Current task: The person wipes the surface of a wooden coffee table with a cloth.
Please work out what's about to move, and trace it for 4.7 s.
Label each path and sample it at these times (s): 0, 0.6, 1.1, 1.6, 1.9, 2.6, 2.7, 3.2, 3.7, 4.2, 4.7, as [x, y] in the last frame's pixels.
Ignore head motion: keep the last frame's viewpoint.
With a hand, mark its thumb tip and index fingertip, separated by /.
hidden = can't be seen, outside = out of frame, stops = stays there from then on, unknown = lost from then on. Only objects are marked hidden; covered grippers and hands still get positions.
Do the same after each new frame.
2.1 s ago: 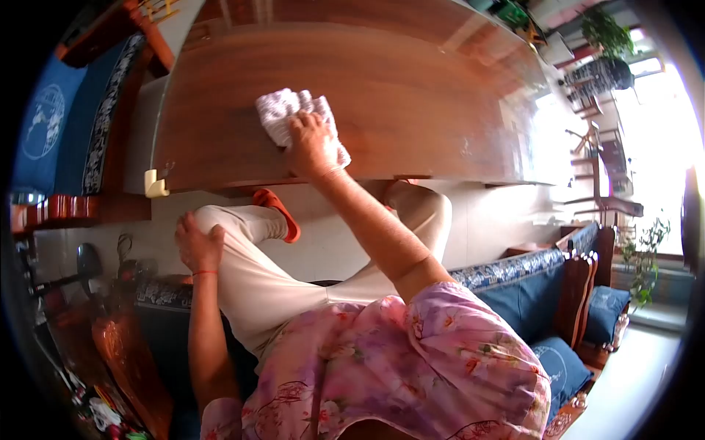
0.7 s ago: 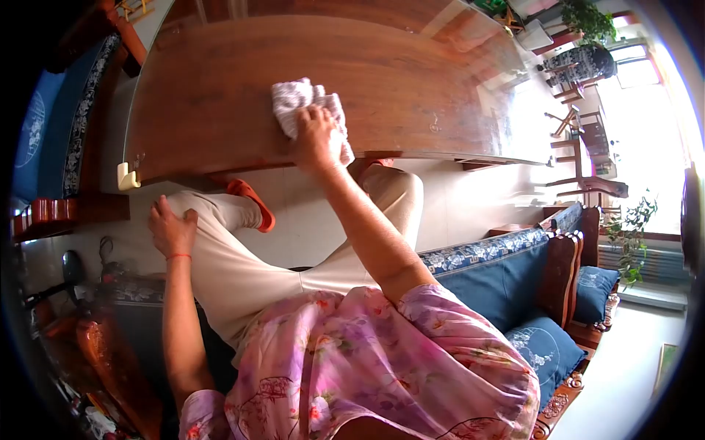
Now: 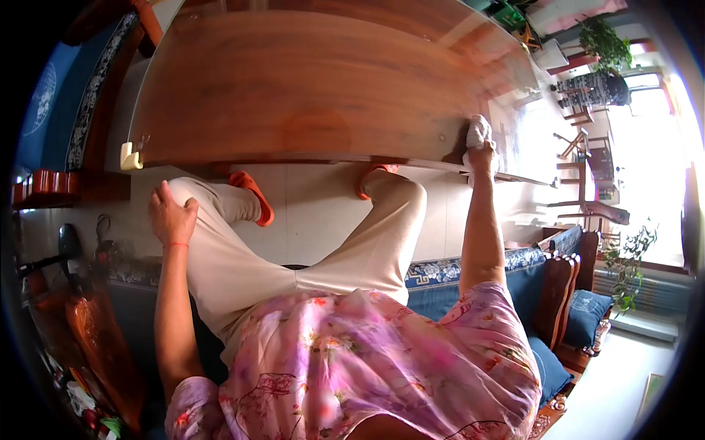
white folded cloth: [479, 139] [361, 115] [351, 115] [489, 144] [461, 127] [242, 105] [205, 114] [334, 70] [475, 121] [366, 111] [357, 112]
left hand: [184, 200]/[163, 181] [188, 196]/[166, 176] [184, 200]/[163, 181] [186, 199]/[164, 180] [189, 195]/[167, 175] [187, 198]/[167, 179] [186, 198]/[166, 179] [184, 200]/[163, 182] [186, 199]/[165, 180] [197, 194]/[175, 175] [355, 143]/[355, 113]
right hand: [470, 142]/[481, 139] [349, 135]/[355, 114] [347, 134]/[348, 110] [483, 150]/[492, 146] [451, 138]/[464, 126] [233, 111]/[237, 99] [197, 124]/[207, 100] [321, 82]/[325, 63] [466, 122]/[476, 118] [345, 126]/[358, 106] [440, 159]/[447, 154]

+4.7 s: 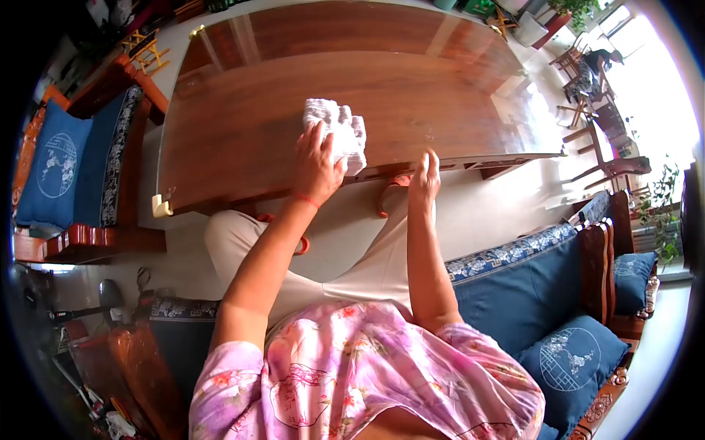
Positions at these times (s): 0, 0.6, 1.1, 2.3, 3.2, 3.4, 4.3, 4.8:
white folded cloth: [335, 132] [287, 133] [185, 167] [316, 143] [179, 144] [186, 152] [416, 136] [319, 141]
left hand: [341, 158]/[333, 133] [300, 158]/[296, 138] [190, 181]/[185, 163] [322, 169]/[321, 150] [184, 147]/[175, 139] [189, 164]/[184, 148] [425, 155]/[425, 142] [329, 157]/[327, 145]
right hand: [423, 153]/[431, 148] [411, 198]/[429, 188] [416, 193]/[433, 189] [412, 187]/[422, 187] [415, 189]/[423, 189] [411, 186]/[420, 186] [411, 182]/[416, 183] [416, 187]/[421, 189]

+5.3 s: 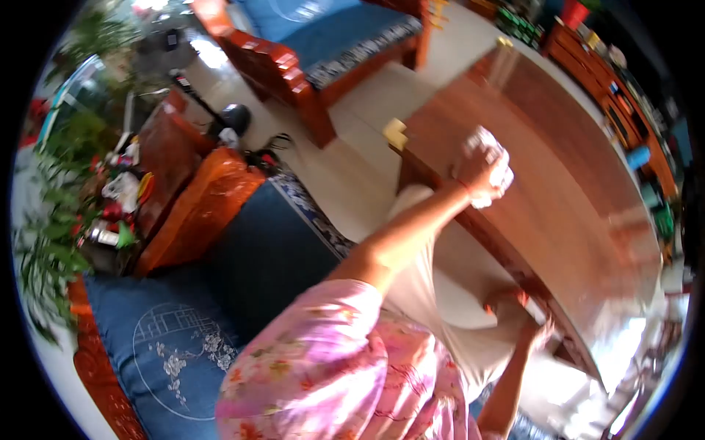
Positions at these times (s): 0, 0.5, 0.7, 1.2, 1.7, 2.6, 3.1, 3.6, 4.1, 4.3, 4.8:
white folded cloth: [487, 164] [485, 159] [480, 143] [473, 131] [464, 87] [482, 130] [490, 151] [467, 103] [469, 102] [496, 162] [479, 80]
left hand: [501, 188]/[501, 158] [404, 214]/[402, 187] [401, 203]/[396, 177] [384, 210]/[382, 190] [350, 206]/[349, 195] [355, 166]/[347, 158] [329, 104]/[321, 110] [298, 124]/[294, 131] [296, 144]/[296, 144] [293, 149]/[292, 150] [299, 149]/[297, 151]
right hand: [535, 320]/[550, 315] [479, 177]/[507, 161] [459, 163]/[480, 140] [456, 159]/[470, 134] [455, 103]/[467, 84] [462, 151]/[488, 134] [473, 163]/[501, 153] [456, 92]/[476, 119] [448, 123]/[470, 104] [474, 166]/[505, 170] [454, 84]/[476, 81]

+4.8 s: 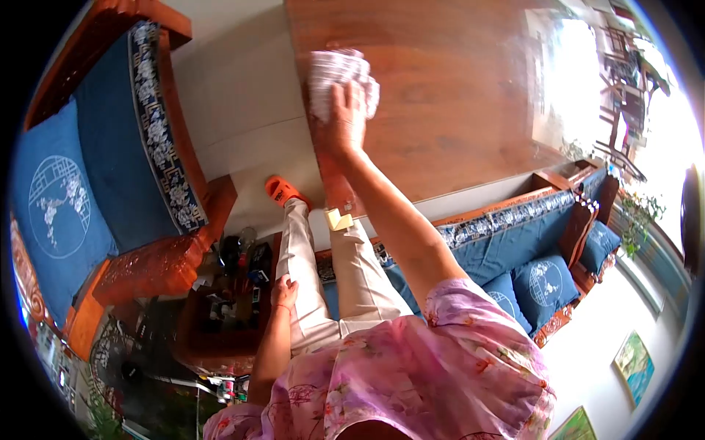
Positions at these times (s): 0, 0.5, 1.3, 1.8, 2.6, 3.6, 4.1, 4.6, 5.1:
white folded cloth: [343, 86] [436, 124] [487, 138] [453, 93] [434, 171] [437, 136] [421, 143] [368, 190] [352, 107]
left hand: [295, 282]/[289, 277] [309, 184]/[300, 178] [307, 136]/[307, 152] [307, 136]/[305, 150] [249, 160]/[250, 164] [214, 54]/[225, 39] [238, 24]/[255, 9] [216, 13]/outside [234, 14]/[249, 3]
right hand: [319, 117]/[337, 85] [418, 146]/[439, 125] [466, 143]/[488, 138] [421, 101]/[452, 91] [407, 161]/[432, 172] [414, 131]/[441, 139] [396, 134]/[421, 144] [354, 171]/[369, 189] [329, 91]/[355, 108]

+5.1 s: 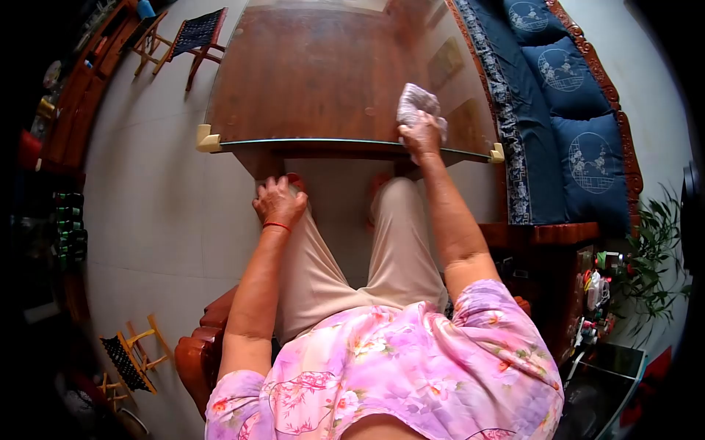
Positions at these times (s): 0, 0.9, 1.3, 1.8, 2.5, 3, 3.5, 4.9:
white folded cloth: [421, 112] [469, 126] [449, 125] [463, 121] [482, 113] [451, 81] [481, 101] [411, 109]
left hand: [296, 195]/[286, 182] [302, 191]/[290, 177] [299, 196]/[288, 181] [300, 191]/[289, 177] [298, 190]/[289, 177] [308, 186]/[298, 173] [311, 184]/[301, 172] [307, 185]/[299, 177]
right hand: [403, 126]/[420, 112] [455, 139]/[467, 126] [446, 147]/[450, 125] [452, 140]/[460, 128] [467, 115]/[478, 112] [442, 92]/[449, 80] [471, 108]/[481, 100] [397, 131]/[407, 112]

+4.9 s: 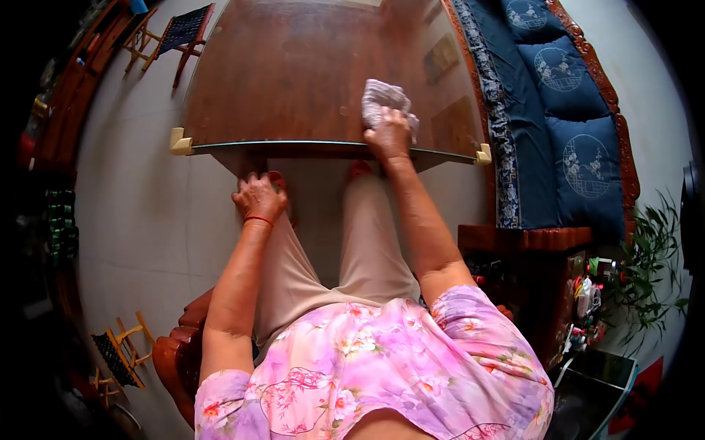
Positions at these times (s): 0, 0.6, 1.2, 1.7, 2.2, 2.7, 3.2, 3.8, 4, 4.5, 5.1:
white folded cloth: [388, 108] [364, 115] [450, 136] [343, 113] [222, 117] [200, 116] [264, 112] [266, 108] [259, 108] [195, 108] [354, 96]
left hand: [277, 189]/[270, 180] [271, 197]/[258, 183] [273, 196]/[263, 186] [270, 196]/[261, 184] [262, 191]/[254, 186] [259, 187]/[246, 183] [249, 177]/[242, 167] [296, 121]/[271, 105] [275, 123]/[263, 101] [203, 105]/[189, 89] [354, 114]/[360, 92]
right hand: [373, 132]/[384, 111] [362, 143]/[364, 116] [442, 155]/[450, 137] [342, 141]/[343, 115] [222, 142]/[222, 122] [195, 150]/[188, 124] [254, 144]/[253, 113] [346, 112]/[322, 115] [326, 184]/[314, 193] [336, 202]/[328, 196] [338, 203]/[331, 204]

